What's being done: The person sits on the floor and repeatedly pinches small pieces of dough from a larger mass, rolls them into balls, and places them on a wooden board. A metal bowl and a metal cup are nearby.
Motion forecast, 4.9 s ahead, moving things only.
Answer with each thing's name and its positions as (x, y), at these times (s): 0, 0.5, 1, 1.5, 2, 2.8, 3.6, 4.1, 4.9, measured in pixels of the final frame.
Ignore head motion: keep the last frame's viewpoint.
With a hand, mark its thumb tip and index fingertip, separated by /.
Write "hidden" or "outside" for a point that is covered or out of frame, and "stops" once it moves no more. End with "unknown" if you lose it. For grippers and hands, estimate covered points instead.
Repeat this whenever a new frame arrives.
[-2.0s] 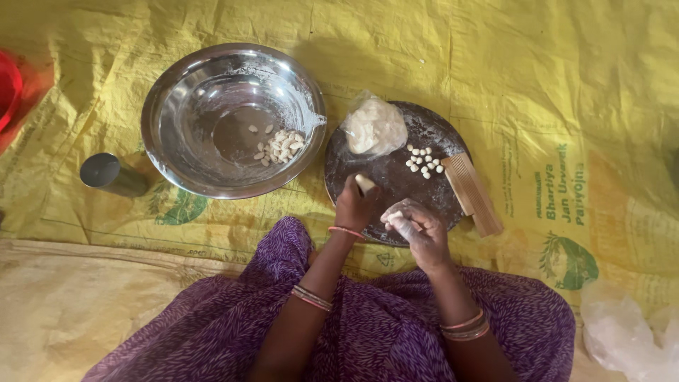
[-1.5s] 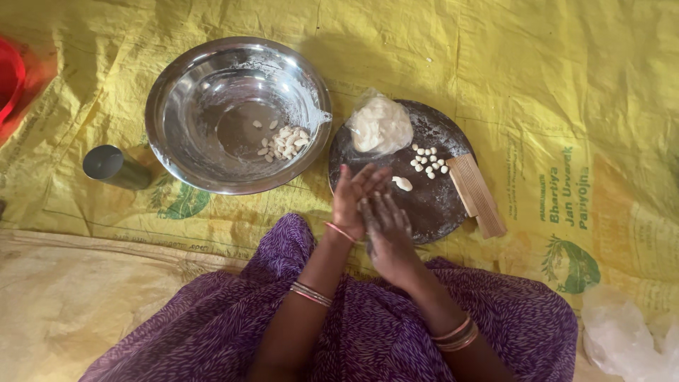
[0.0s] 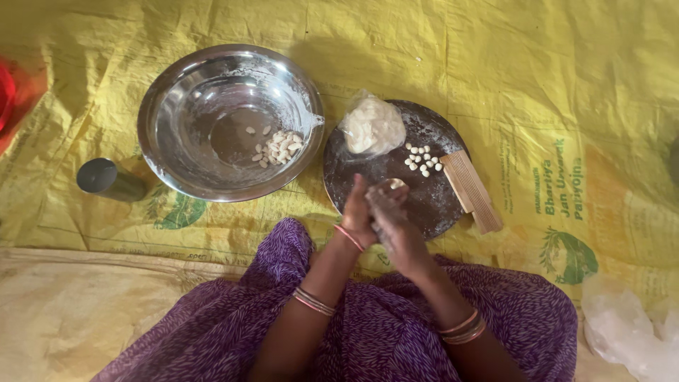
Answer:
palm-sized lump of white dough: (396, 184) (396, 184) (389, 183) (401, 197) (403, 194) (399, 192) stops
left hand: (355, 177)/(394, 181) (383, 196)/(395, 196) (398, 199)/(410, 179) (399, 198)/(401, 190) (408, 202)/(416, 190) (406, 203)/(410, 179) (405, 202)/(405, 173) (404, 207)/(406, 169) (405, 201)/(397, 167)
right hand: (379, 217)/(370, 196) (433, 194)/(423, 197) (456, 196)/(452, 191) (442, 194)/(436, 192) (411, 204)/(403, 199) (414, 203)/(406, 201) (411, 205)/(404, 202) (413, 206)/(406, 203) (404, 209)/(402, 206)

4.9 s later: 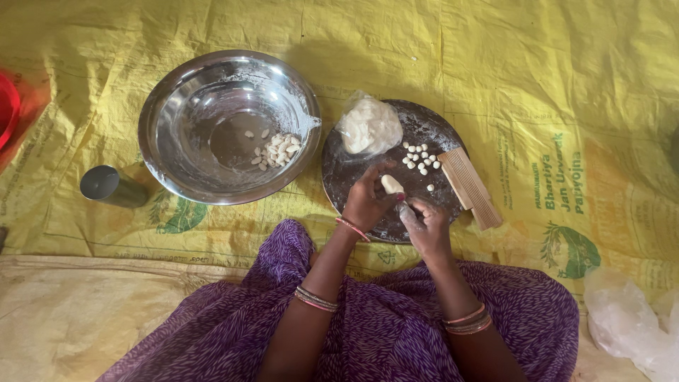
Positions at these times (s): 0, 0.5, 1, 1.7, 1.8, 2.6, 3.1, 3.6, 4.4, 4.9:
palm-sized lump of white dough: (392, 186) (394, 181) (372, 181) (400, 185) (404, 186) (393, 183) (381, 181) stops
small dough ball: hidden (404, 207) (411, 198) hidden hidden (403, 212) (403, 203) (407, 200) (409, 196) (424, 196)
left hand: (402, 198)/(393, 164) (404, 193)/(394, 164) (379, 185)/(377, 170) (407, 190)/(408, 173) (412, 195)/(412, 177) (395, 186)/(395, 174) (381, 184)/(385, 168) (388, 189)/(393, 173) stops
right hand: (402, 206)/(400, 204) (404, 208)/(399, 209) (423, 196)/(415, 199) (418, 196)/(413, 190) (411, 197)/(410, 193) (403, 215)/(405, 212) (407, 202)/(409, 197) (412, 199)/(410, 194) (425, 195)/(415, 192) (432, 187)/(420, 194)

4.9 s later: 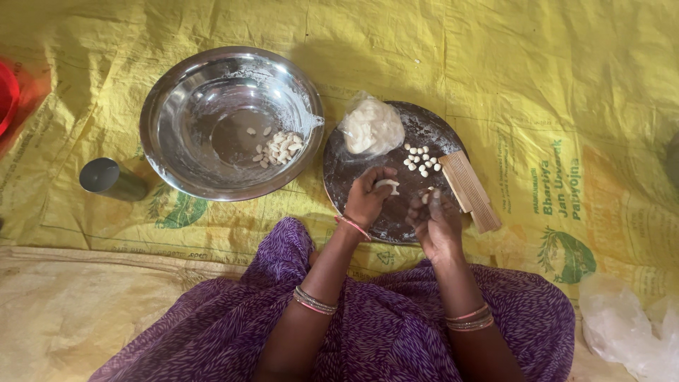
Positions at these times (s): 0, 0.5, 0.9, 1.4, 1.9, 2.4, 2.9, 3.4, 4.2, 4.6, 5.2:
small dough ball: (425, 197) hidden hidden hidden hidden (457, 188) (451, 202) (446, 213) (449, 192) (420, 183) (420, 183)
right hand: (434, 189)/(422, 196) (418, 198)/(419, 195) (434, 189)/(426, 198) (429, 192)/(428, 189) (432, 194)/(434, 190) (465, 189)/(456, 186) (454, 193)/(459, 189) (452, 202)/(446, 201) (455, 196)/(455, 185) (455, 195)/(460, 180) (404, 200)/(409, 191)

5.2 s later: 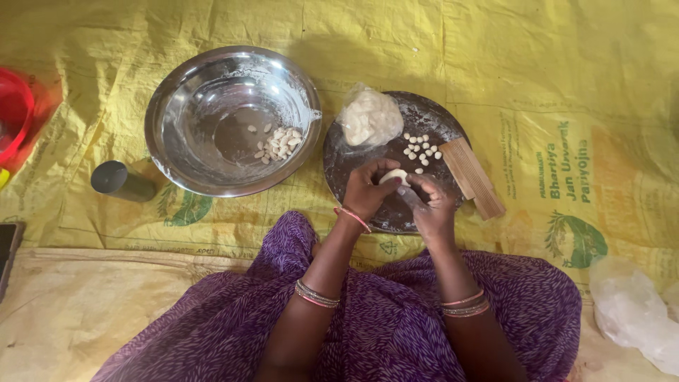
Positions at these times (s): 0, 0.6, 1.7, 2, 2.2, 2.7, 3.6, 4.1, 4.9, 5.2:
palm-sized lump of white dough: (394, 176) (402, 181) (378, 176) (368, 175) (376, 174) (388, 184) (388, 185) (386, 183) hidden hidden
small dough ball: hidden hidden (392, 196) (401, 181) (409, 179) (417, 180) (457, 173) (418, 186) (410, 191) (408, 193)
left hand: (398, 182)/(396, 167) (404, 188)/(405, 177) (387, 180)/(385, 170) (373, 170)/(379, 165) (393, 170)/(394, 166) (407, 185)/(409, 176) (403, 183)/(407, 176) (409, 191)/(410, 171) (409, 197)/(418, 181) (412, 198)/(417, 183)
right hand: (401, 187)/(405, 177) (412, 184)/(414, 177) (394, 201)/(392, 197) (413, 195)/(410, 180) (416, 189)/(418, 177) (418, 182)/(424, 175) (470, 172)/(450, 176) (423, 181)/(424, 170) (422, 189)/(415, 167) (415, 190)/(419, 170)

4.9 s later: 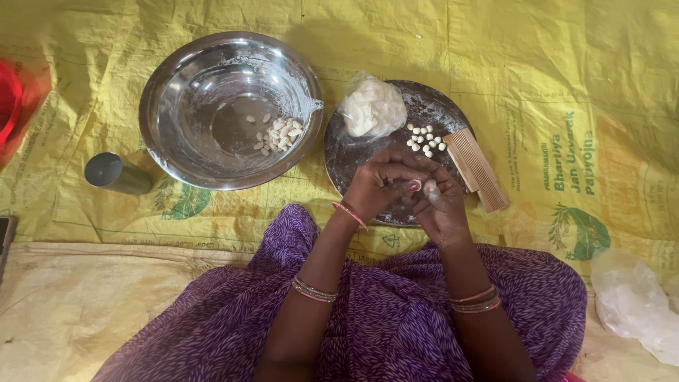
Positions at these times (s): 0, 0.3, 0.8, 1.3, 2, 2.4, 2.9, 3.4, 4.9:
palm-sized lump of white dough: hidden hidden (394, 179) (379, 168) (376, 163) (374, 161) (389, 166) (405, 177) (413, 215)
small dough ball: (416, 185) (414, 187) (426, 183) (418, 170) (467, 170) (462, 174) (452, 164) hidden hidden
left hand: (415, 191)/(424, 175) (417, 192)/(423, 176) (396, 159)/(407, 158) (377, 160)/(379, 152) (374, 157)/(375, 143) (372, 155)/(373, 142) (392, 162)/(395, 146) (406, 173)/(405, 157) (421, 203)/(422, 204)
right hand: (428, 183)/(420, 161) (420, 184)/(425, 163) (432, 184)/(435, 168) (424, 186)/(431, 163) (467, 167)/(468, 162) (472, 168)/(458, 175) (460, 183)/(470, 158) (426, 176)/(421, 168) (436, 169)/(433, 167)

